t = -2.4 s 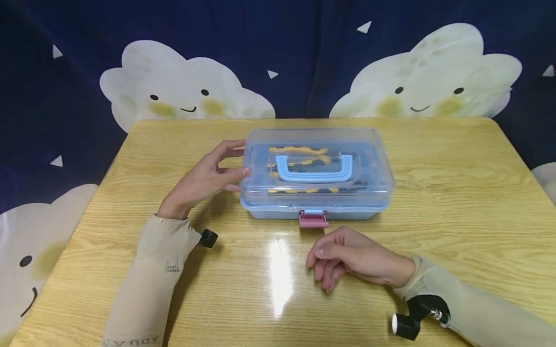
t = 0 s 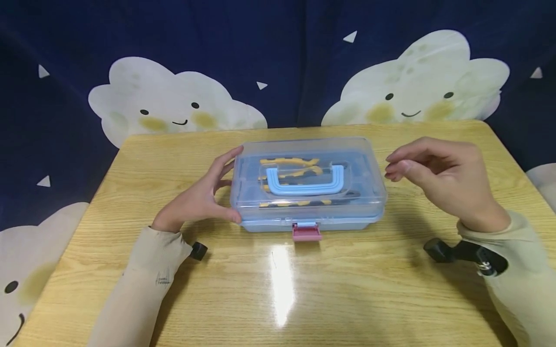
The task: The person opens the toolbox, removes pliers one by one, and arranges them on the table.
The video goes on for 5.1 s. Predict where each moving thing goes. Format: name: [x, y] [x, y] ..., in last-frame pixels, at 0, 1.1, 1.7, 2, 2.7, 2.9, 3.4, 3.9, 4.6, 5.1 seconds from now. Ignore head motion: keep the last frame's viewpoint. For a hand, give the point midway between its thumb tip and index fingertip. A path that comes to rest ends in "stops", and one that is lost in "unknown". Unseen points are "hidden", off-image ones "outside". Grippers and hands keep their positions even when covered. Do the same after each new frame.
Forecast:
right hand: [396, 163] [374, 171] [372, 176] stops

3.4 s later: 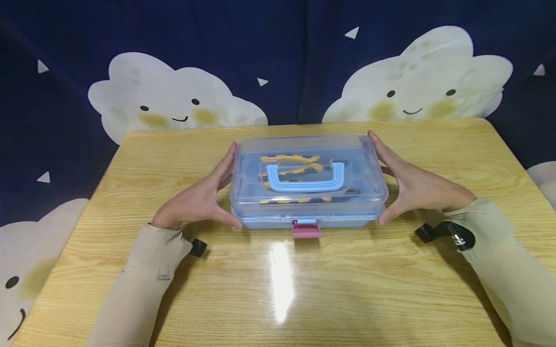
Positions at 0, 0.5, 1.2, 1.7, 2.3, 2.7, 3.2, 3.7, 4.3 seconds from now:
right hand: [375, 178] [375, 178] [376, 176] [377, 175] [376, 172] [377, 170] [379, 164] [383, 162] [384, 164]

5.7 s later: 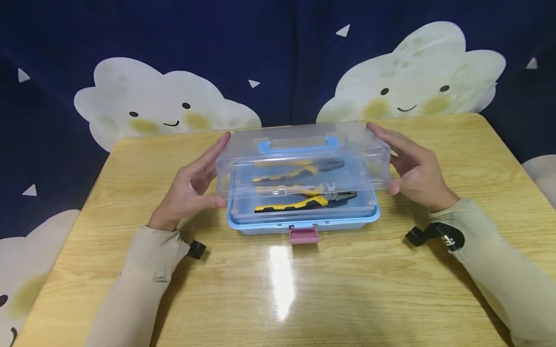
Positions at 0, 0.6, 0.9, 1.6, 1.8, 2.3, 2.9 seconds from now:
left hand: [229, 171] [225, 170] [224, 167] [222, 157] [222, 154] [221, 143] [220, 127]
right hand: [385, 161] [379, 162] [381, 159] [381, 149] [380, 145] [379, 135] [373, 116]

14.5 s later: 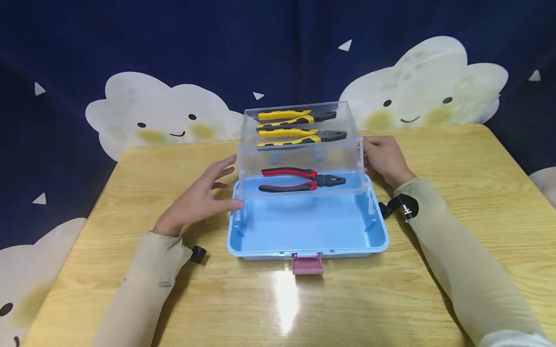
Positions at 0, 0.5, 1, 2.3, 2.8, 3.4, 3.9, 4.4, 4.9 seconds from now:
left hand: [243, 178] [245, 191] [242, 200] [240, 202] [240, 202] [241, 202] stops
right hand: [358, 142] [358, 143] [357, 143] [368, 112] [326, 156] [317, 172] [317, 174] [304, 167] [303, 176]

